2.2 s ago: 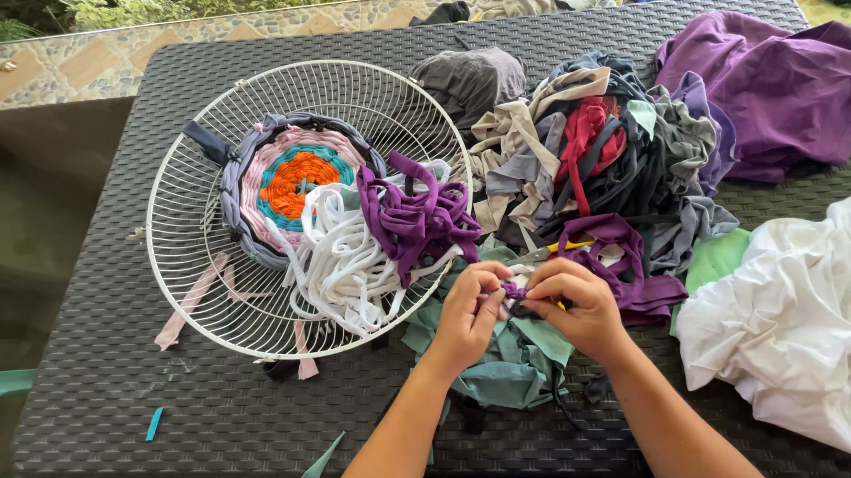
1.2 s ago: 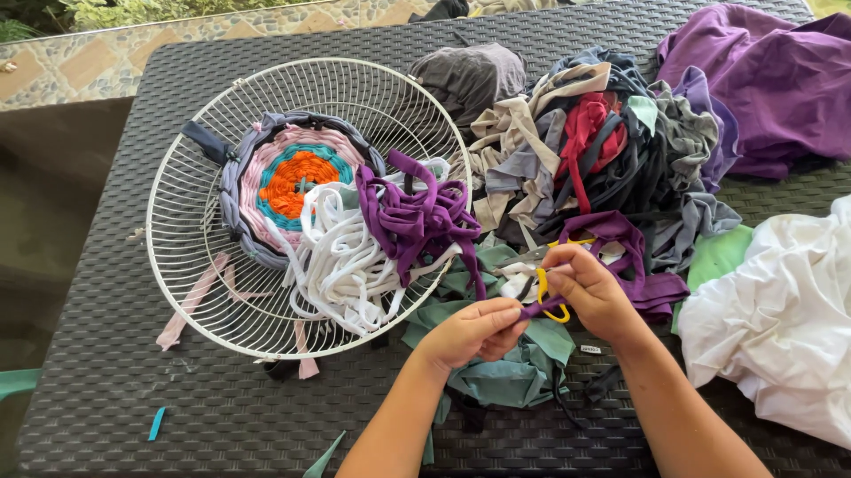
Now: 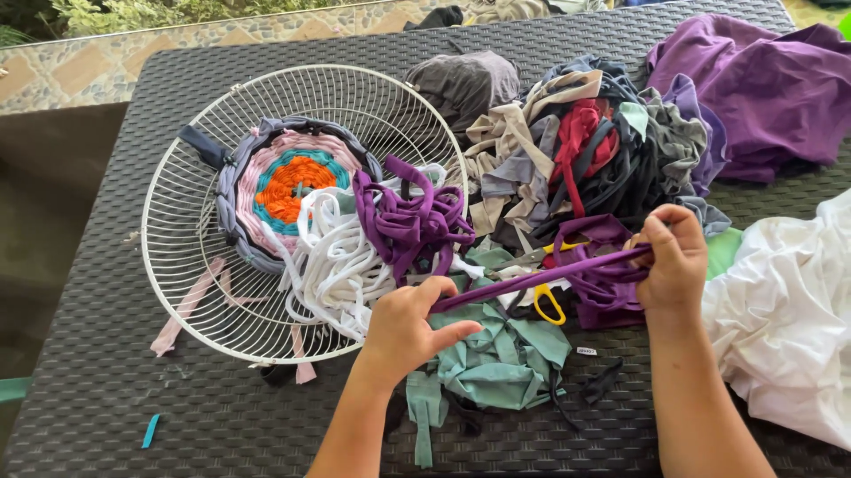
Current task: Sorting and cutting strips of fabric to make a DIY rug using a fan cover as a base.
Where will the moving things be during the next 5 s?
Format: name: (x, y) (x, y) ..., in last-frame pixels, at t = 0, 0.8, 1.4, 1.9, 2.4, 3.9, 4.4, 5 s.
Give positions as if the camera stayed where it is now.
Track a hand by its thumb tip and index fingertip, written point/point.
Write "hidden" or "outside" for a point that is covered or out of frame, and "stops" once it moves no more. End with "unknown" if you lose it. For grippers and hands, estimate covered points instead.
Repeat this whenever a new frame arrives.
left hand: (477, 325)/(447, 299) (531, 318)/(528, 285) (397, 267)/(367, 299) (524, 286)/(506, 228) (312, 195)/(337, 215) (340, 209)/(323, 226) (521, 255)/(522, 253) (436, 276)/(407, 301)
right hand: (653, 220)/(657, 216) (540, 323)/(525, 299) (618, 223)/(611, 218) (561, 273)/(541, 233) (616, 226)/(608, 217) (687, 157)/(706, 156) (555, 253)/(539, 223) (519, 286)/(515, 255)

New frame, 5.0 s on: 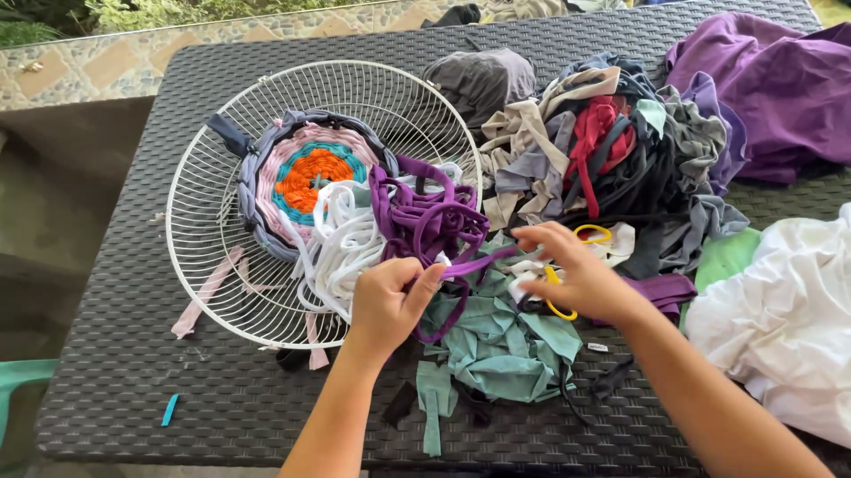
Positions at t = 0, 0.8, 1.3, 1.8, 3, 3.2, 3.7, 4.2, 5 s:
purple fabric strip bundle: (425, 226) (420, 227) (419, 229) (424, 244) (581, 234) (583, 224) (599, 206) (727, 198) (385, 121)
left hand: (439, 266)/(411, 292) (357, 240)/(379, 253) (412, 252)/(389, 289) (413, 264)/(431, 208) (440, 252)/(442, 200) (427, 257)/(434, 231) (621, 300)/(628, 243) (590, 293)/(599, 283) (378, 128)/(372, 110)
right hand: (522, 277)/(518, 247) (506, 285)/(498, 290) (602, 212)/(595, 233) (601, 232)/(594, 256) (577, 231)/(572, 204) (594, 218)/(593, 202) (618, 220)/(606, 221) (771, 209)/(729, 183) (499, 251)/(483, 216)

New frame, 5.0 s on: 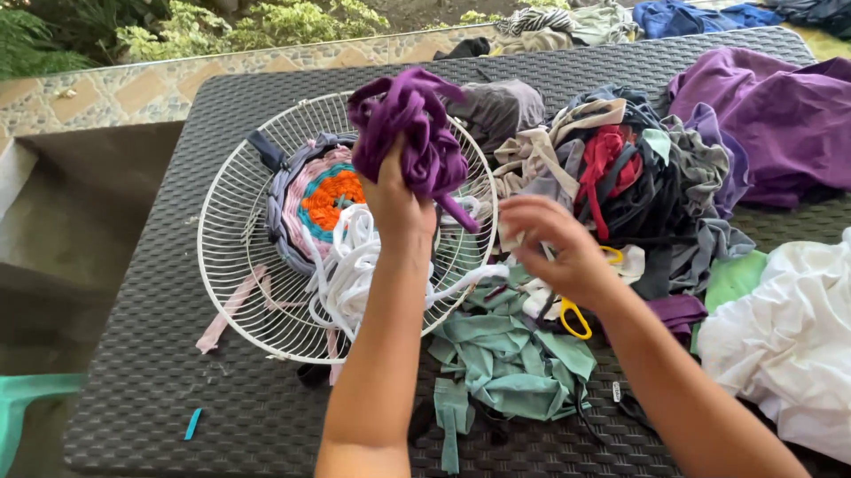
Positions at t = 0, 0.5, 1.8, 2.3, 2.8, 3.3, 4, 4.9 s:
purple fabric strip bundle: (410, 130) (437, 159) (438, 173) stops
red fabric strip bundle: (608, 165) (608, 165) (531, 219) (545, 253) (698, 229) (596, 234) (554, 234) (554, 239)
left hand: (403, 136)/(397, 120) (451, 191)/(424, 149) (516, 256)/(518, 240) (498, 254)/(505, 226) (403, 236)/(413, 225) (561, 297)/(548, 259) (526, 258)/(527, 246) (590, 301)/(577, 253)
right hand: (516, 255)/(501, 221) (473, 298)/(464, 295) (567, 245)/(580, 212) (586, 249)/(580, 233) (787, 204)/(796, 199) (656, 222)/(621, 216) (522, 284)/(523, 236) (614, 238)/(592, 233)

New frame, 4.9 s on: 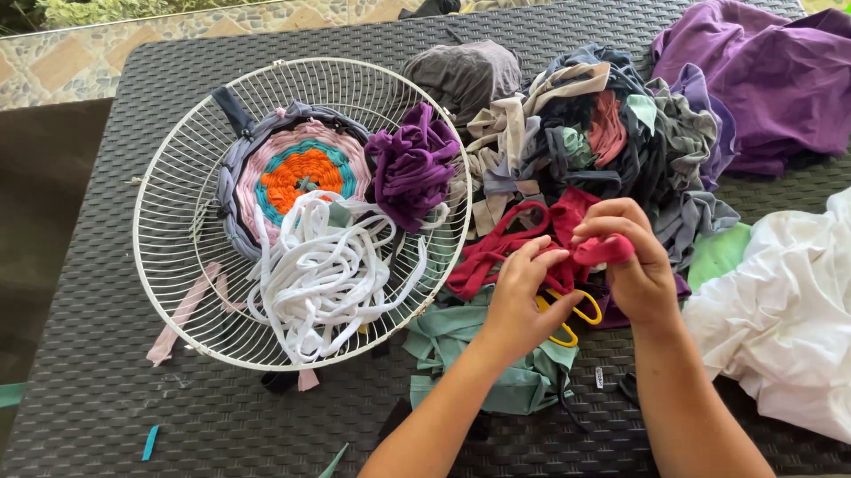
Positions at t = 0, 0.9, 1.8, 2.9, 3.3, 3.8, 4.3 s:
red fabric strip bundle: (545, 246) (560, 238) (532, 249) (574, 260) (538, 245) (556, 248) (548, 269)
left hand: (582, 305)/(567, 254) (502, 256)/(487, 242) (482, 208)/(506, 186) (560, 272)/(540, 256) (390, 174)/(374, 184) (294, 208)/(290, 230) (493, 208)/(502, 218)
right hand: (609, 241)/(585, 235) (667, 189)/(653, 165) (578, 247)/(568, 239) (581, 229)/(561, 214) (635, 237)/(603, 211) (761, 141)/(781, 140) (593, 226)/(567, 202)

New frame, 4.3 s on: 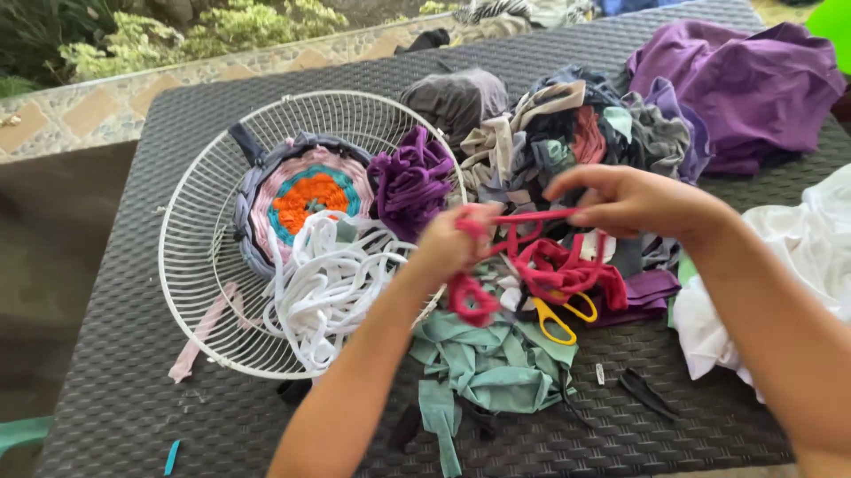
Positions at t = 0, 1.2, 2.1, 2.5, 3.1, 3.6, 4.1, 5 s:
red fabric strip bundle: (539, 263) (536, 232) (469, 216) (402, 217) (498, 227) (428, 206) (334, 196) (307, 221)
left hand: (485, 208)/(495, 218) (389, 228)/(385, 242) (370, 184)/(373, 199) (211, 199)/(237, 218) (446, 204)/(453, 190) (381, 158)/(424, 147) (264, 170)/(280, 190) (235, 186)/(251, 204)
right hand: (576, 219)/(553, 199) (606, 190)/(595, 183) (615, 174)/(600, 168) (689, 182)/(677, 180) (617, 219)/(595, 205) (506, 290)/(495, 275) (692, 143)/(691, 161) (695, 161)/(688, 171)

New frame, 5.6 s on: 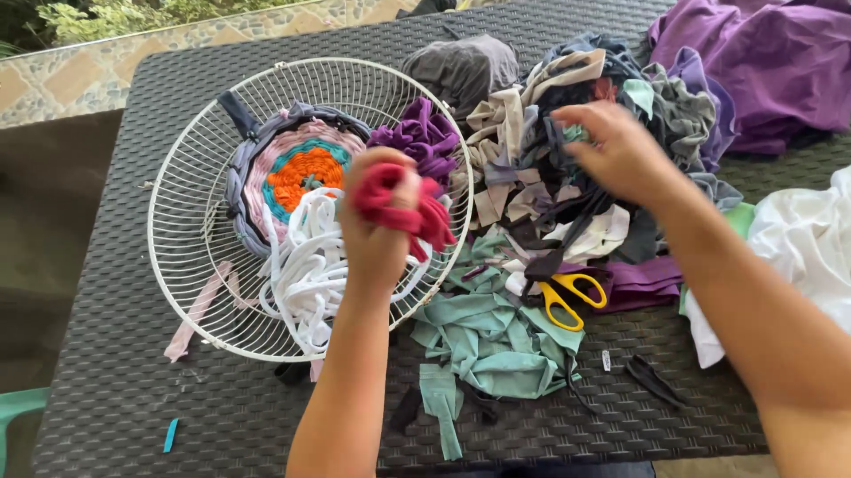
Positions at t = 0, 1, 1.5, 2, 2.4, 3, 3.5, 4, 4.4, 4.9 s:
red fabric strip bundle: (403, 208) (410, 241) stops
salmon pink fabric strip: (602, 92) (514, 232) (538, 246) (426, 323) (405, 310) (501, 282) (550, 273) (442, 235) (427, 280) (456, 287)
left hand: (421, 182)/(414, 167) (459, 288)/(466, 282) (311, 263)/(336, 278) (293, 301)/(332, 284) (260, 306)/(284, 289) (512, 293)/(496, 232) (551, 300)/(537, 233) (411, 254)/(403, 244) (336, 252)/(344, 279) (410, 268)/(430, 252)
right hand: (567, 149)/(555, 117) (471, 315)/(458, 290) (810, 165)/(790, 173) (520, 286)/(516, 275) (531, 277)/(509, 254) (525, 286)/(511, 252) (548, 272)/(536, 248) (589, 185)/(582, 178) (538, 242)/(523, 228) (493, 273)/(487, 250)

